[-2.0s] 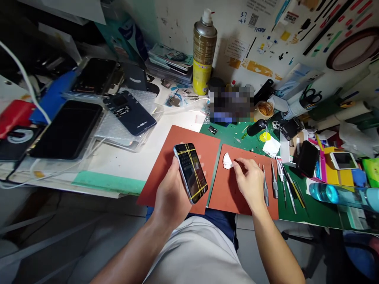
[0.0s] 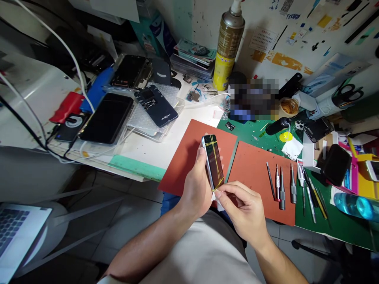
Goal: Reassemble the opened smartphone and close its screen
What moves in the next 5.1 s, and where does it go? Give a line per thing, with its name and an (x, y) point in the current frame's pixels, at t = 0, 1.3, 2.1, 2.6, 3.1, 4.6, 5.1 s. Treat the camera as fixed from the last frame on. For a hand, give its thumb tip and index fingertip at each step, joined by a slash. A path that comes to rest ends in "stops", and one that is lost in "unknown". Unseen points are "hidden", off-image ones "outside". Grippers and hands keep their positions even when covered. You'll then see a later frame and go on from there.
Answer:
smartphone wrapped with yellow rubber bands: (213, 163) (206, 156) (212, 158) stops
small white cleaning wipe: (218, 201) (245, 171) stops
slim silver precision knife: (311, 203) (309, 183) (314, 194) (279, 194) (245, 193) (244, 186) (244, 186)
left hand: (201, 142)/(216, 148) (198, 138)/(216, 140) (204, 141)/(218, 143) (203, 141)/(214, 141) stops
right hand: (219, 193)/(214, 197) (309, 193)/(304, 193) (312, 200)/(313, 196) (264, 191)/(256, 187) (223, 186)/(224, 190) (226, 182)/(226, 187) (226, 183)/(226, 186)

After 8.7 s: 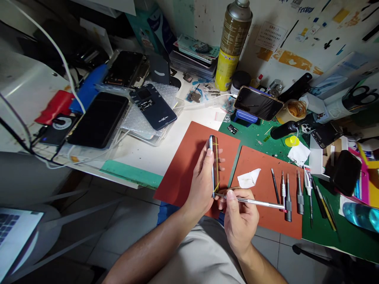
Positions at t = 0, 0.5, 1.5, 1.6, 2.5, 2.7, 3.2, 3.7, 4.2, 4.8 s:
smartphone wrapped with yellow rubber bands: (214, 166) (214, 166) hidden hidden (206, 197) (214, 210) (223, 226) (224, 222) (219, 222) (221, 224)
slim silver precision knife: (251, 201) (252, 201) (307, 179) (304, 179) (315, 196) (317, 203) stops
right hand: (229, 194)/(229, 198) (229, 193)/(229, 199) (304, 169)/(296, 166) (303, 171)/(296, 169) (306, 206)/(304, 191) (264, 218)/(261, 197) (252, 228)/(238, 230) (252, 223)/(240, 219) (255, 224)/(245, 217) (260, 225)/(246, 226)

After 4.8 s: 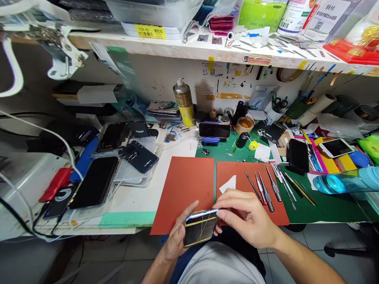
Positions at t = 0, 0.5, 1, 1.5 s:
smartphone wrapped with yellow rubber bands: (201, 227) (201, 225) (186, 207) (185, 211)
left hand: (178, 224)/(197, 204) (185, 189)/(209, 187) (170, 193)/(197, 182) (169, 196)/(197, 186)
right hand: (219, 213)/(211, 217) (216, 200)/(216, 208) (204, 231)/(198, 216) (210, 250)/(198, 251)

